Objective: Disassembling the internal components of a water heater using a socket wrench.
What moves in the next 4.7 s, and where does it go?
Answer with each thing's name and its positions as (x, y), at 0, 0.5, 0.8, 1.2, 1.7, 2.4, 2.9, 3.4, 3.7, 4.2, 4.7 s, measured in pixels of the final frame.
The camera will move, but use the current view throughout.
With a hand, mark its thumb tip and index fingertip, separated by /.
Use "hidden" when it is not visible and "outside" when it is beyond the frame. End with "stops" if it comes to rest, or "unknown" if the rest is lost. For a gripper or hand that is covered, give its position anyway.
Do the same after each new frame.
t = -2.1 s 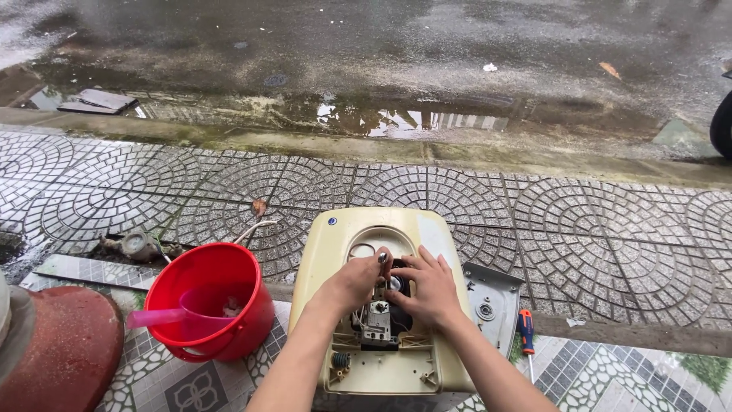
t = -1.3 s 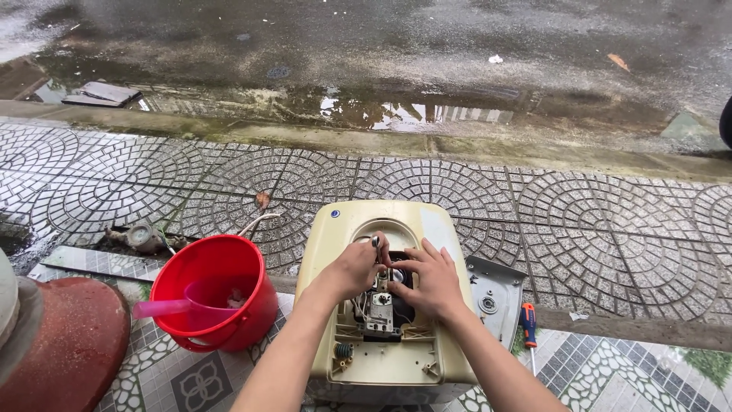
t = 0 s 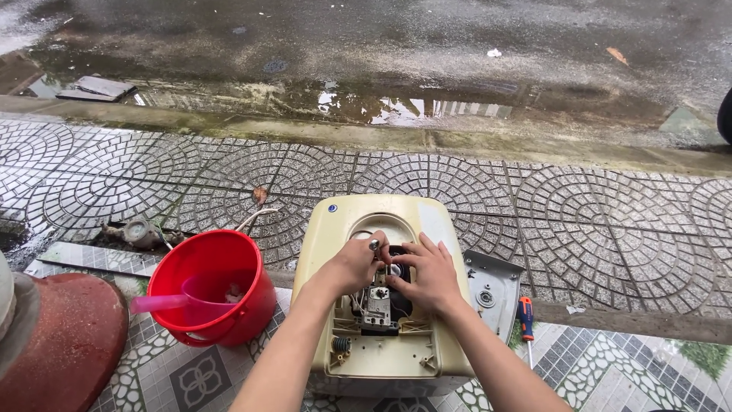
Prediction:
silver metal wrench: (375, 252) (381, 248) (368, 246) (376, 254) (379, 248) (342, 250) (338, 250) (338, 249) (344, 246) (383, 260) (352, 255)
left hand: (386, 263)/(386, 258) (388, 262)/(383, 253) (384, 259)/(379, 252) (386, 265)/(384, 261) (387, 261)/(383, 253) (361, 258)/(353, 254) (357, 257)/(350, 254) (355, 256)/(350, 254) (367, 259)/(360, 253) (385, 261)/(385, 265) (374, 261)/(368, 262)

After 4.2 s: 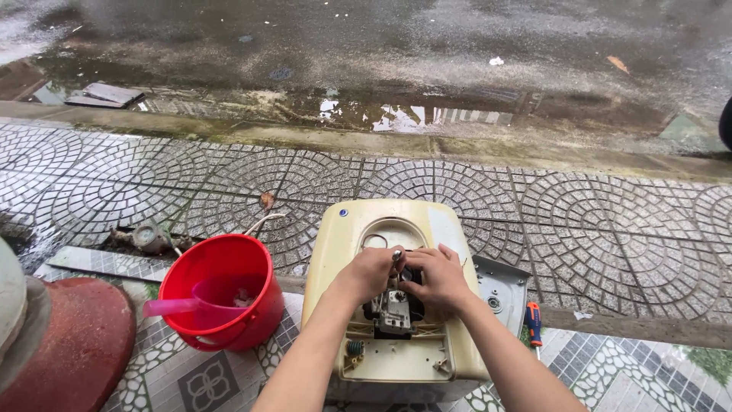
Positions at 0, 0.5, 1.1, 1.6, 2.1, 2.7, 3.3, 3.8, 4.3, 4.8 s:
silver metal wrench: (396, 263) (365, 258) (351, 250) (359, 250) (388, 255) (364, 259) (344, 254) (360, 255) (400, 261) (399, 255)
left hand: (397, 264)/(398, 268) (387, 264)/(381, 264) (369, 248)/(360, 250) (378, 256)/(373, 254) (399, 262)/(395, 262) (380, 257)/(374, 262) (342, 241)/(338, 249) (369, 248)/(361, 250) (392, 264)/(399, 263) (404, 261)/(393, 254)

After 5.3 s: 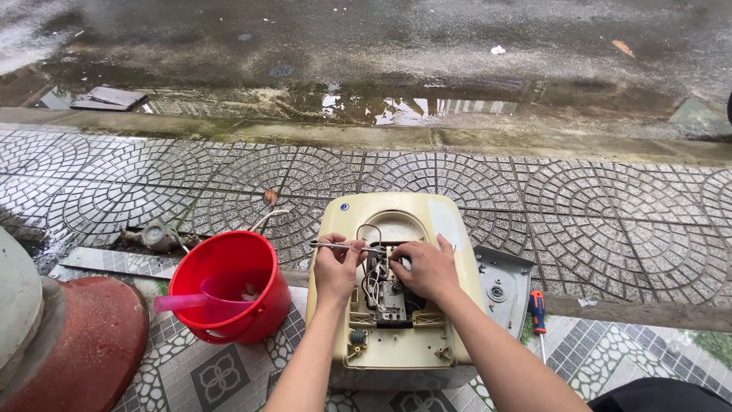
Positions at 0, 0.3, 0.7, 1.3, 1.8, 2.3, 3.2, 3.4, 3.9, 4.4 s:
silver metal wrench: (348, 247) (353, 247) (374, 249) (391, 250) (343, 250) (366, 250) (348, 238) (344, 247) (353, 248) (399, 253)
left hand: (358, 242)/(343, 242) (365, 245)/(355, 245) (391, 258)/(385, 253) (401, 253)/(396, 252) (353, 243)/(343, 247) (387, 255)/(377, 255) (354, 232)/(345, 237) (355, 238)/(346, 244) (377, 251)/(366, 253) (396, 254)/(397, 254)
right hand: (392, 264)/(393, 259) (397, 267)/(393, 248) (394, 274)/(397, 246) (390, 271)/(396, 259) (392, 264)/(392, 260) (398, 274)/(398, 245) (393, 266)/(396, 258) (393, 263)/(393, 259) (399, 270)/(396, 250) (393, 270)/(400, 258)

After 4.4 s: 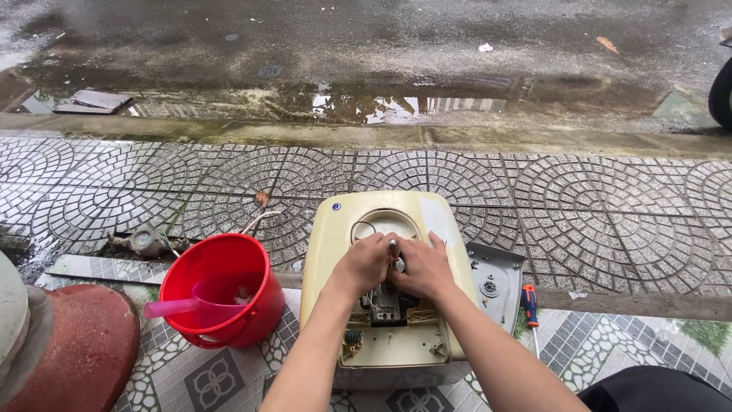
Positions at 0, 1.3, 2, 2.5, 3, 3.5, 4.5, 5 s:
silver metal wrench: (392, 252) (387, 250) (345, 227) (348, 236) (360, 240) (382, 247) (372, 245) (385, 242)
left hand: (389, 253)/(390, 253) (386, 252)/(389, 256) (366, 228)/(358, 234) (368, 238)/(360, 242) (376, 244)/(372, 246) (388, 248)/(391, 253) (384, 250)/(385, 250) (384, 247)/(391, 253)

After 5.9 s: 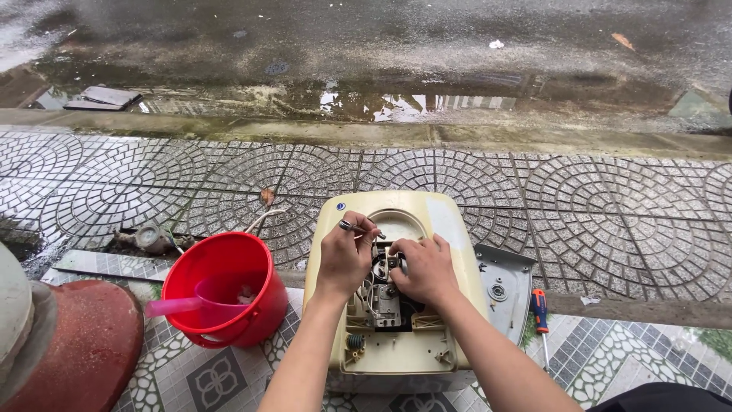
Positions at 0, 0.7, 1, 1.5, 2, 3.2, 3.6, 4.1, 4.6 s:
silver metal wrench: (360, 230) (365, 235) (377, 243) (390, 251) (366, 240) (397, 240) (393, 242) (341, 237) (336, 243)
left hand: (376, 229)/(367, 232) (381, 238)/(374, 240) (393, 253)/(390, 253) (394, 253)/(393, 255) (383, 249)/(379, 247) (388, 250)/(394, 251) (389, 248)/(392, 248) (354, 230)/(346, 235) (345, 234)/(338, 238)

